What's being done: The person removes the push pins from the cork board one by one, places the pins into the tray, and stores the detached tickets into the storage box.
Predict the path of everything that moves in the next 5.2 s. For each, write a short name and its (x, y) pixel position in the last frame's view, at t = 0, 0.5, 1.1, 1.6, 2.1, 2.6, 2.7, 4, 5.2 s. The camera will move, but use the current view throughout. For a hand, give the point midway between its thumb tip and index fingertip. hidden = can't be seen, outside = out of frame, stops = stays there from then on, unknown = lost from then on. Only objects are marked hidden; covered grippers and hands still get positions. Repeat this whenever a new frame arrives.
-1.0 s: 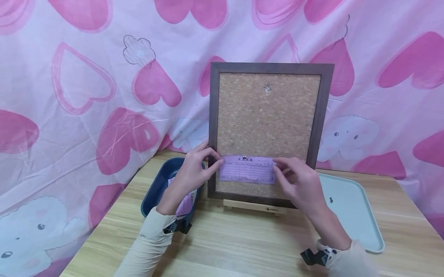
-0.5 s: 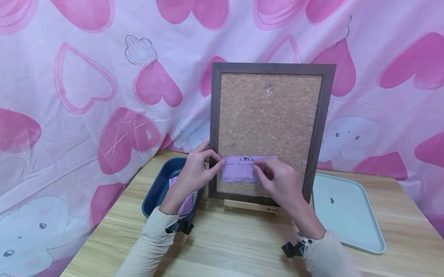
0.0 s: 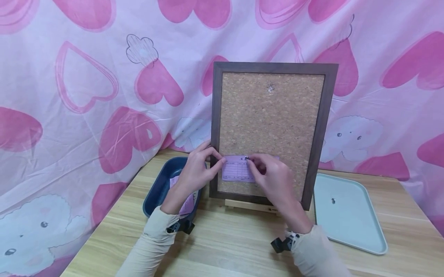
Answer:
purple paper ticket: (248, 170) (248, 170) (249, 169) (248, 169) (248, 169) (248, 170) (248, 169) (248, 169) (236, 163)
left hand: (223, 162) (223, 160) (224, 161) (224, 161) (223, 161) (224, 161) (224, 161) (222, 160) (210, 152)
right hand: (250, 161) (248, 160) (249, 161) (249, 161) (248, 161) (248, 163) (248, 163) (250, 163) (311, 168)

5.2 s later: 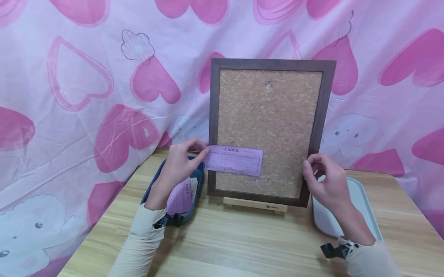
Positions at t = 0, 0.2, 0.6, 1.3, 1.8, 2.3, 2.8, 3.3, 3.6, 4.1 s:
purple paper ticket: (234, 161) (232, 161) (229, 163) (216, 164) (202, 169) (196, 176) (187, 177) (181, 182) (173, 182) (175, 192)
small dark push pin: hidden hidden hidden hidden (327, 171) (328, 178) (334, 188) (335, 196) stops
left hand: (208, 151) (206, 150) (203, 149) (196, 144) (191, 143) (190, 147) (188, 149) (181, 157) (172, 158) (180, 163)
right hand: (309, 165) (316, 166) (332, 168) (334, 172) (333, 176) (332, 182) (338, 193) (340, 197) stops

